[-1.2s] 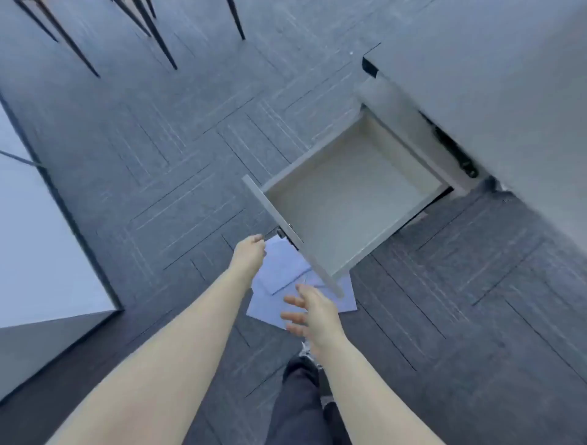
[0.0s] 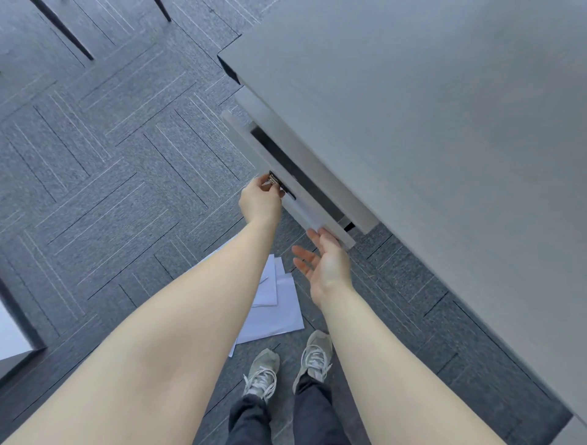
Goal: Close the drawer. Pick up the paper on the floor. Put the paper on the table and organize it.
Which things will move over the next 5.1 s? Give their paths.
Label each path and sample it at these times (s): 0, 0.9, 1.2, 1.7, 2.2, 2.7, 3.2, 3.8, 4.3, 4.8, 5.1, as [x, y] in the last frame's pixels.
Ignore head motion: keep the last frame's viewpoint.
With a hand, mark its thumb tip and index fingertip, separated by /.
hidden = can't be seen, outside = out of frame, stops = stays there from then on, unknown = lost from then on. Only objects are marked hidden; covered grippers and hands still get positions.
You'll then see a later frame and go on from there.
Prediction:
gray cabinet drawer with black lock: [292, 186] [299, 181] stops
stack of white paper sheets: [269, 303] [269, 303] [269, 303] [269, 303] [248, 290] [250, 291] [255, 295] [248, 291] [247, 223] outside outside
left hand: [277, 187]/[276, 177] [280, 175]/[281, 178] [272, 198]/[268, 189] [143, 306]/[152, 306] [207, 279]/[202, 267] [224, 275]/[222, 259] [238, 281]/[231, 266] [231, 291]/[233, 285] [147, 257]/[157, 239] unknown
right hand: [324, 235]/[319, 227] [339, 224]/[331, 215] [318, 225]/[316, 219] [209, 317]/[208, 318] [235, 311]/[236, 315] [255, 311]/[252, 315] [269, 323]/[269, 329] [251, 308]/[257, 306] [199, 291]/[208, 287] unknown

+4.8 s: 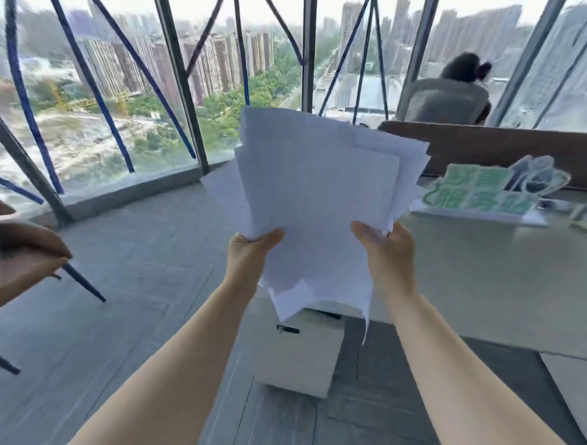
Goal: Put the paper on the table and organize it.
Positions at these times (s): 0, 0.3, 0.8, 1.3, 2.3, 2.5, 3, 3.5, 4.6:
stack of white paper sheets: [316, 206] [350, 183] [350, 250] [353, 226] [364, 216] [366, 212] [358, 244] [356, 253] [313, 254]
left hand: [284, 235]/[280, 229] [336, 190]/[328, 188] [349, 231]/[345, 230] [349, 208]/[346, 207] [324, 201]/[325, 198] [330, 188]/[330, 185] [330, 210]/[329, 200] [337, 220]/[335, 216] [278, 217]/[273, 215]
right hand: [355, 225]/[354, 222] [394, 181]/[396, 177] [393, 205]/[408, 211] [384, 198]/[384, 200] [412, 188]/[413, 176] [412, 194]/[415, 180] [397, 216]/[399, 213] [394, 228]/[393, 222] [334, 217]/[343, 217]

